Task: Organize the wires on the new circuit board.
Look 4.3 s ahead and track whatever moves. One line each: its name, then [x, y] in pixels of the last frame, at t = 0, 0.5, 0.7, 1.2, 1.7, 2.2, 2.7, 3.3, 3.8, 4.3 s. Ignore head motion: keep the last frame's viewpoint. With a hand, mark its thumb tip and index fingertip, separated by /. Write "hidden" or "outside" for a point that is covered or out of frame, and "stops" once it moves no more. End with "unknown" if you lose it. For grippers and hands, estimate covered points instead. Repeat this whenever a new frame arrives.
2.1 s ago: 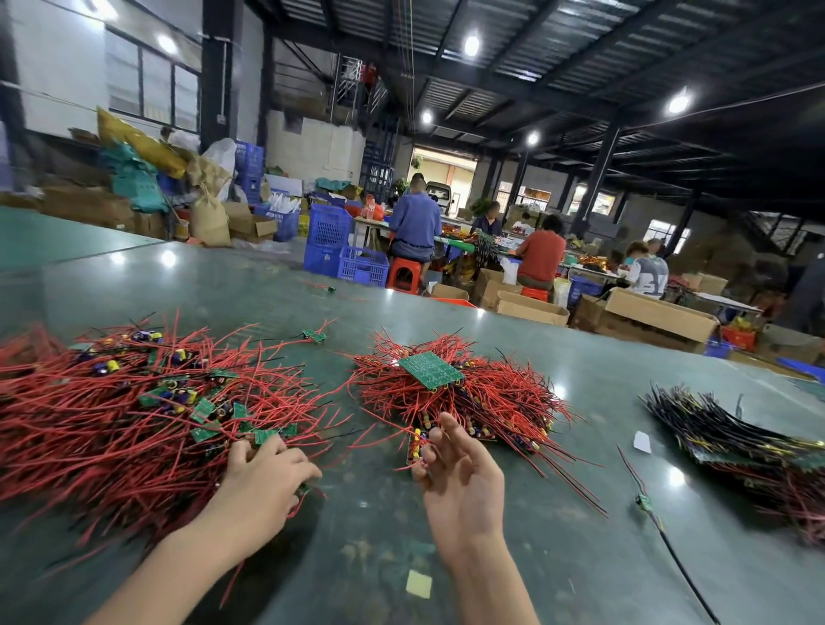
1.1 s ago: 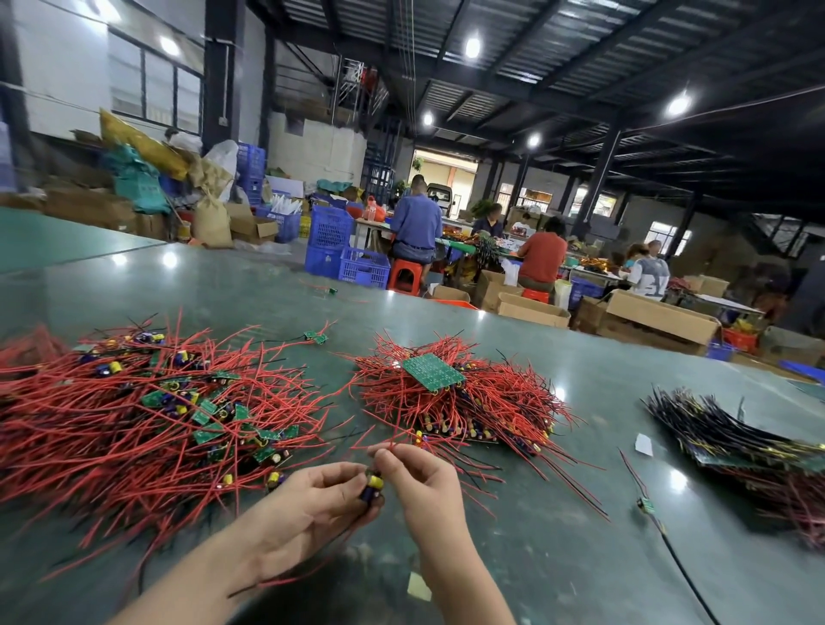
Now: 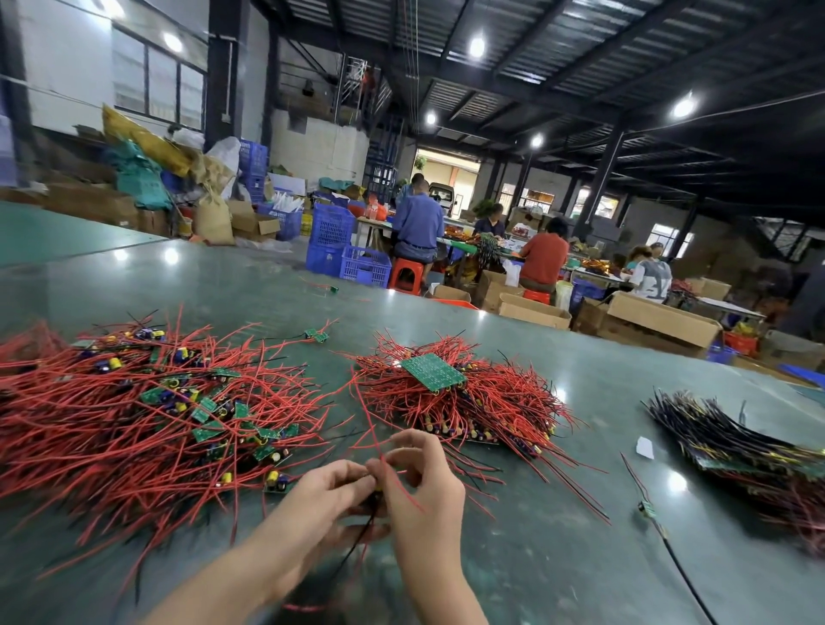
small circuit board with red and black wires: [374, 500] [361, 504] [355, 493] [347, 502] [344, 495] [343, 504] [342, 513] [332, 501] [337, 503] hidden
left hand: [376, 483]/[386, 487] [369, 481]/[375, 484] [362, 463]/[363, 481] [384, 496]/[375, 516] [378, 482]/[380, 506] [377, 478]/[379, 520] [383, 501]/[363, 526] [372, 488]/[371, 504] [374, 484]/[376, 506] [381, 494]/[359, 521]
right hand: [370, 465]/[385, 446] [367, 466]/[376, 441] [368, 459]/[369, 443] [395, 459]/[374, 440] [379, 459]/[377, 444] [391, 453]/[383, 429] [377, 459]/[359, 463] [384, 456]/[370, 457] [398, 445]/[388, 437] [408, 438]/[399, 432]

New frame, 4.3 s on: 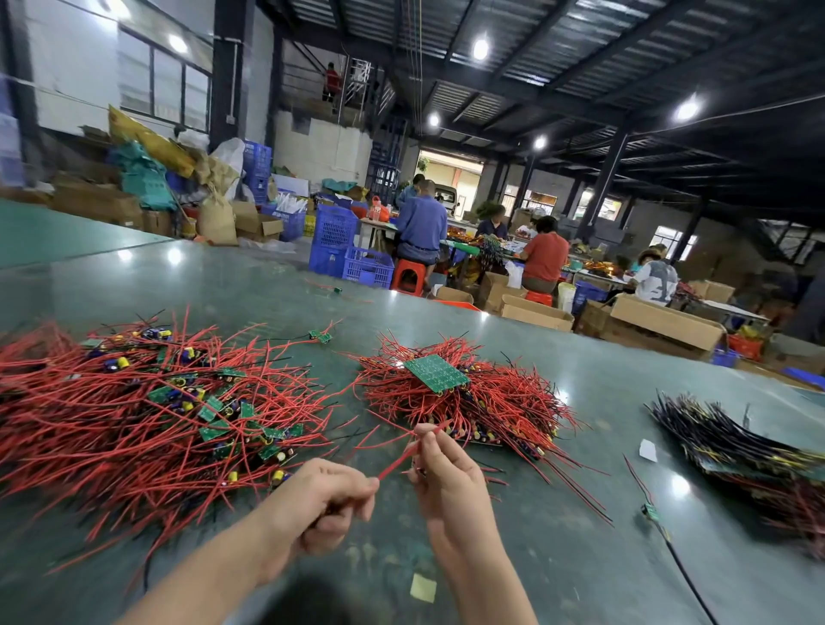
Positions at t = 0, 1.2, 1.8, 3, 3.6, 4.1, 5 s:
small circuit board with red and black wires: hidden [331, 433] [361, 459] [375, 478] [364, 480] hidden hidden
left hand: [386, 494]/[364, 521] [342, 446]/[319, 414] [384, 464]/[387, 425] [380, 487]/[382, 491] [384, 475]/[384, 493] [376, 449]/[357, 499] [345, 448]/[315, 486]
right hand: [412, 439]/[404, 433] [373, 444]/[341, 482] [389, 441]/[367, 474] [376, 463]/[371, 456] [372, 461]/[368, 464] [395, 445]/[381, 443] [416, 438]/[403, 442]

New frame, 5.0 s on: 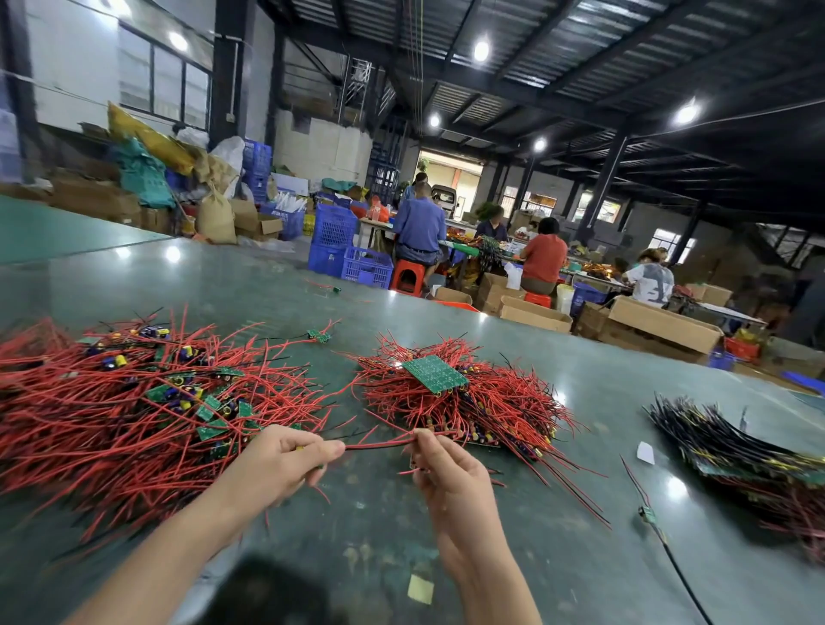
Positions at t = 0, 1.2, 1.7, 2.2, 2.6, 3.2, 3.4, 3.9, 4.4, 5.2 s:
small circuit board with red and black wires: hidden [348, 478] [383, 470] [385, 500] [401, 488] [463, 474] [492, 470] [493, 474] [263, 353] [255, 370]
left hand: [344, 448]/[313, 486] [349, 464]/[361, 499] [370, 456]/[376, 510] [389, 517]/[359, 553] [376, 501]/[361, 536] [386, 515]/[395, 515] [371, 484]/[372, 493] [351, 460]/[345, 494] [189, 375]/[196, 406] [340, 487]/[361, 486]
right hand: [416, 438]/[402, 442] [418, 425]/[383, 426] [405, 437]/[385, 451] [385, 448]/[373, 470] [406, 440]/[393, 462] [480, 436]/[461, 447] [515, 443]/[494, 447] [530, 453]/[505, 455] [469, 439]/[455, 432] [429, 479]/[428, 465]

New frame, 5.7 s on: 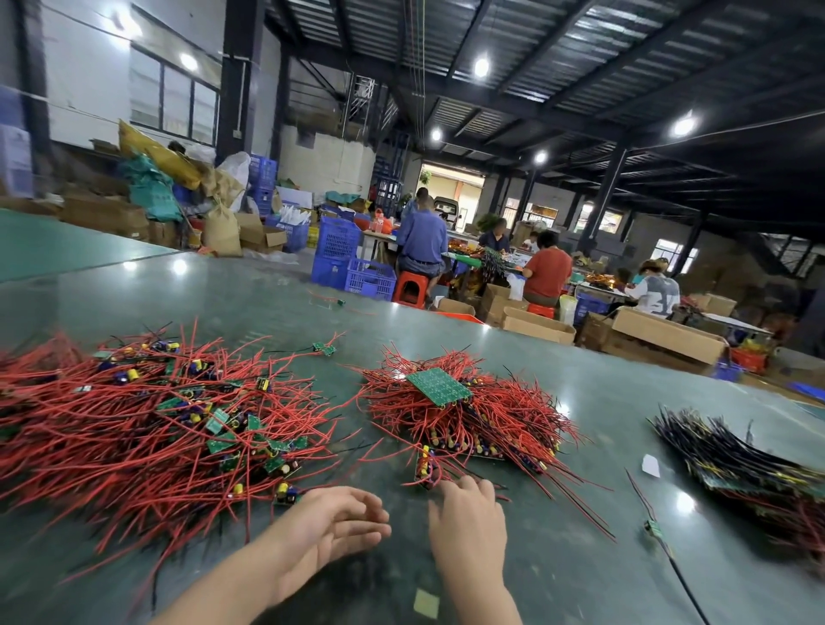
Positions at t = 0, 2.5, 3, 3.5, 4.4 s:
strip of small wired circuit boards: [425, 464] hidden hidden [375, 573] [332, 511]

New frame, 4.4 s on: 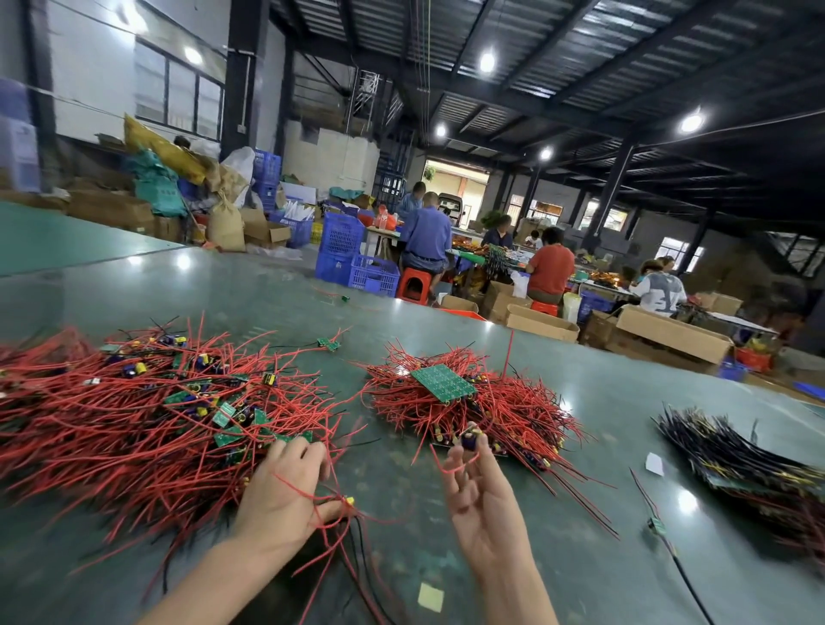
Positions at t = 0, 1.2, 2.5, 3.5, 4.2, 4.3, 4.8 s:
small circuit board with red and black wires: [470, 438] [388, 473] hidden [358, 486] [345, 479] [344, 478] [332, 467]
left hand: [355, 512]/[328, 483] [399, 488]/[400, 490] [398, 482]/[394, 506] [387, 477]/[378, 497] [380, 462]/[345, 503] [372, 459]/[341, 501] [360, 449]/[333, 494]
right hand: [472, 442]/[462, 437] [389, 464]/[381, 455] [394, 458]/[396, 460] [415, 450]/[415, 450] [427, 448]/[426, 448] [420, 449]/[419, 452] [440, 447]/[435, 449]

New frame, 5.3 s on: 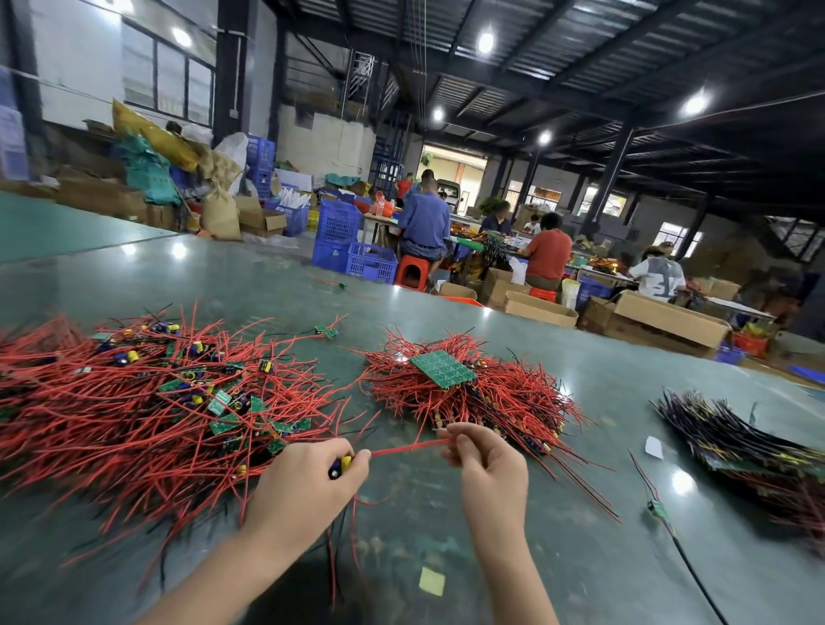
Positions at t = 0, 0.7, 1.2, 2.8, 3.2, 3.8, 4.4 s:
small circuit board with red and black wires: [339, 465] [344, 405] hidden hidden hidden [402, 489] [349, 456]
left hand: [367, 447]/[331, 477] [339, 417]/[357, 399] unknown
right hand: [461, 440]/[444, 432] [394, 455]/[375, 461] unknown

